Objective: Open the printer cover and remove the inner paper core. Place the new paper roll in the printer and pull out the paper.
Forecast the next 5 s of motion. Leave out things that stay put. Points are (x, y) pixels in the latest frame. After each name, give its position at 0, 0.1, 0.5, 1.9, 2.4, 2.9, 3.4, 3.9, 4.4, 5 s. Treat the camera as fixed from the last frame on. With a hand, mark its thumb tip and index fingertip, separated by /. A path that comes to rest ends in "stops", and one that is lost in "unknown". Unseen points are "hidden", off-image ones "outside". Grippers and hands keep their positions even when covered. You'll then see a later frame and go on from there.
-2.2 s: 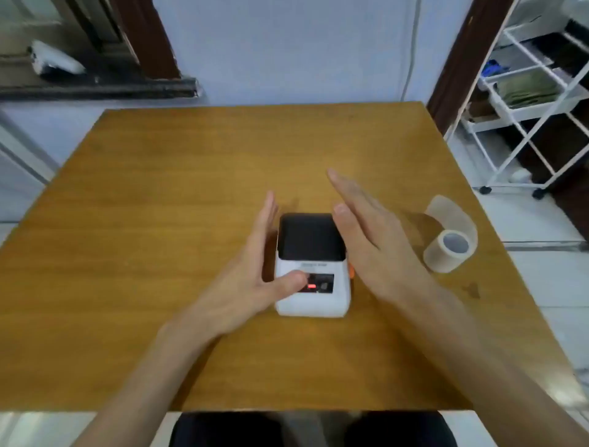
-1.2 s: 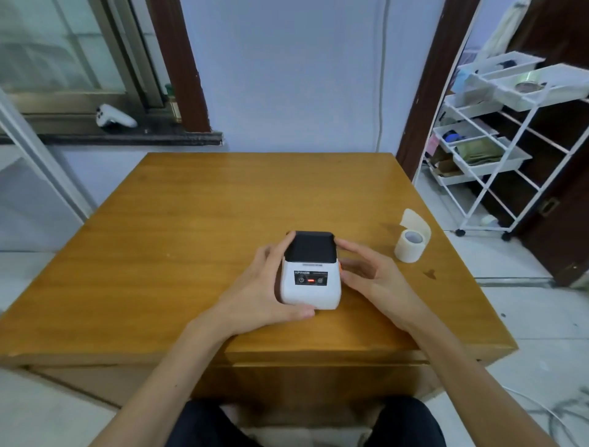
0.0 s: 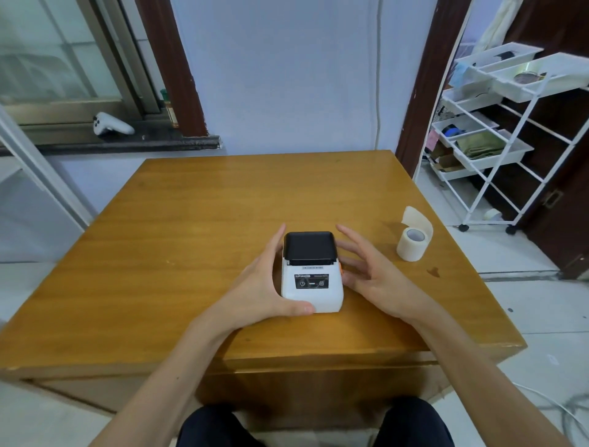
white label printer with black cover: (312, 271) (312, 271) (313, 272) (312, 264) (312, 265) (312, 265) (319, 280) stops
small white paper core: hidden hidden hidden (309, 258) (309, 258) (309, 258) (314, 274) (314, 274) (366, 241) (398, 275)
left hand: (322, 313)/(288, 219) (323, 312)/(287, 219) (324, 311)/(288, 219) (322, 308)/(283, 215) (323, 309)/(285, 216) (324, 311)/(285, 216) (325, 333)/(297, 235) (323, 338)/(293, 236) (326, 331)/(296, 231) (326, 325)/(296, 231)
right hand: (339, 276)/(336, 224) (339, 270)/(337, 222) (333, 257)/(331, 228) (334, 208)/(319, 227) (334, 221)/(339, 215) (309, 253)/(304, 249) (314, 274)/(307, 266) (310, 276)/(303, 271) (370, 239)/(365, 227) (419, 246)/(424, 241)

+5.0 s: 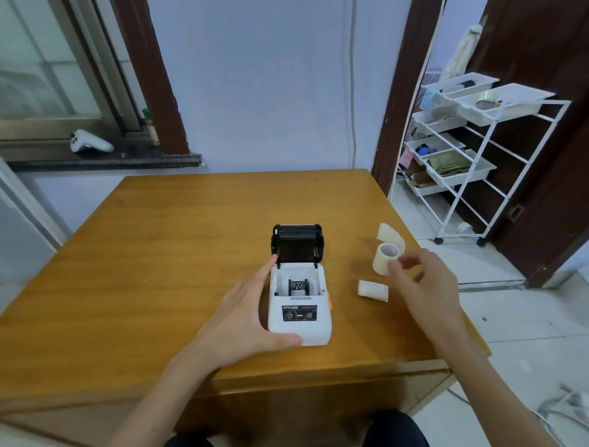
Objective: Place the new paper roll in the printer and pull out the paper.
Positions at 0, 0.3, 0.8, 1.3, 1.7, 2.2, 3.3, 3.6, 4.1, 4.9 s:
white label paper roll with loose end: (386, 258) (385, 259) (372, 258) (360, 251) (307, 273) (302, 273) (306, 258) (294, 276) (295, 280) (304, 272)
left hand: (305, 341)/(276, 249) (303, 342)/(276, 249) (304, 340)/(275, 249) (303, 340)/(276, 249) (304, 339)/(277, 249) (302, 340)/(288, 260) (305, 338)/(267, 245) (305, 339)/(268, 248) (305, 339)/(269, 249) (302, 340)/(290, 270)
right hand: (391, 261)/(396, 256) (384, 242)/(396, 274) (365, 251)/(362, 248) (357, 240)/(345, 235) (297, 265)/(288, 259) (294, 265)/(288, 253) (313, 254)/(293, 243) (297, 276)/(285, 259) (299, 287)/(287, 261) (307, 278)/(295, 264)

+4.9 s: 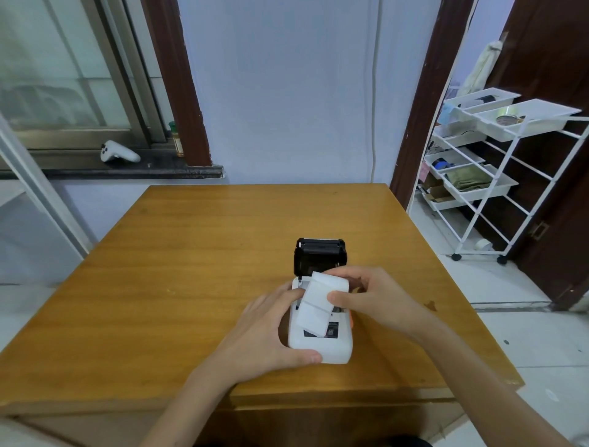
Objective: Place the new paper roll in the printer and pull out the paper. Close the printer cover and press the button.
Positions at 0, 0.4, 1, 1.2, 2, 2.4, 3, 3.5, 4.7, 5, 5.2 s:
white label paper roll with loose end: (327, 288) (334, 288) (319, 293) (320, 299) (316, 304) (321, 304) (323, 303) (320, 300) hidden hidden hidden
right hand: (330, 295)/(318, 280) (336, 295)/(324, 280) (321, 303)/(312, 283) (321, 307)/(314, 287) (311, 294)/(309, 291) (318, 300)/(311, 291) (350, 274)/(338, 278) (343, 241)/(325, 239) (337, 289)/(329, 274) stops

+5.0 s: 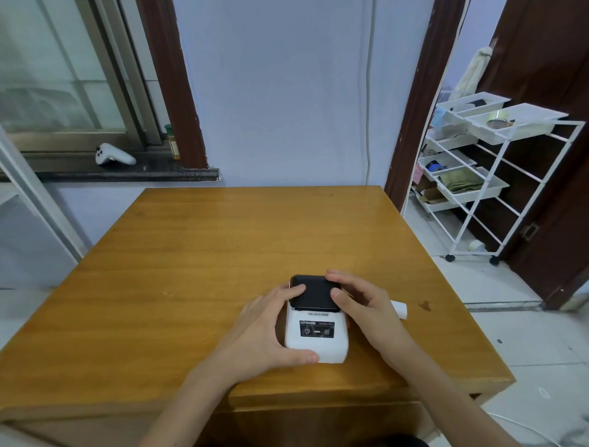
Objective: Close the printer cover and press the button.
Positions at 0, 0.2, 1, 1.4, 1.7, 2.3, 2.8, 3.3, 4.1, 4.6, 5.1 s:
left hand: (321, 363)/(306, 284) (321, 363)/(305, 285) (321, 355)/(302, 281) (321, 350)/(301, 279) (320, 347)/(300, 278) (328, 345)/(307, 277) (324, 349)/(304, 295) (324, 356)/(303, 293) (320, 352)/(302, 298) stops
right hand: (332, 291)/(325, 276) (334, 291)/(326, 277) (331, 290)/(321, 275) (329, 307)/(325, 264) (325, 318)/(326, 263) (321, 317)/(334, 261) (327, 333)/(333, 287) (329, 332)/(336, 286) (329, 331)/(335, 286) (329, 330)/(336, 285) (325, 314)/(324, 291)

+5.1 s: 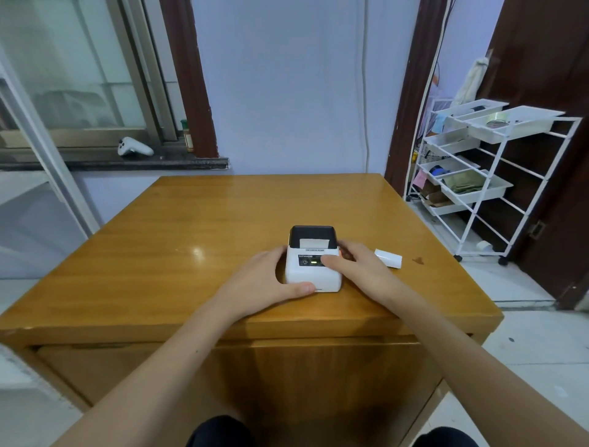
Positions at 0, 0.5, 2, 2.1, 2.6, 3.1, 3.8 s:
right hand: (322, 255)/(322, 242) (319, 258)/(326, 237) (318, 270)/(335, 232) stops

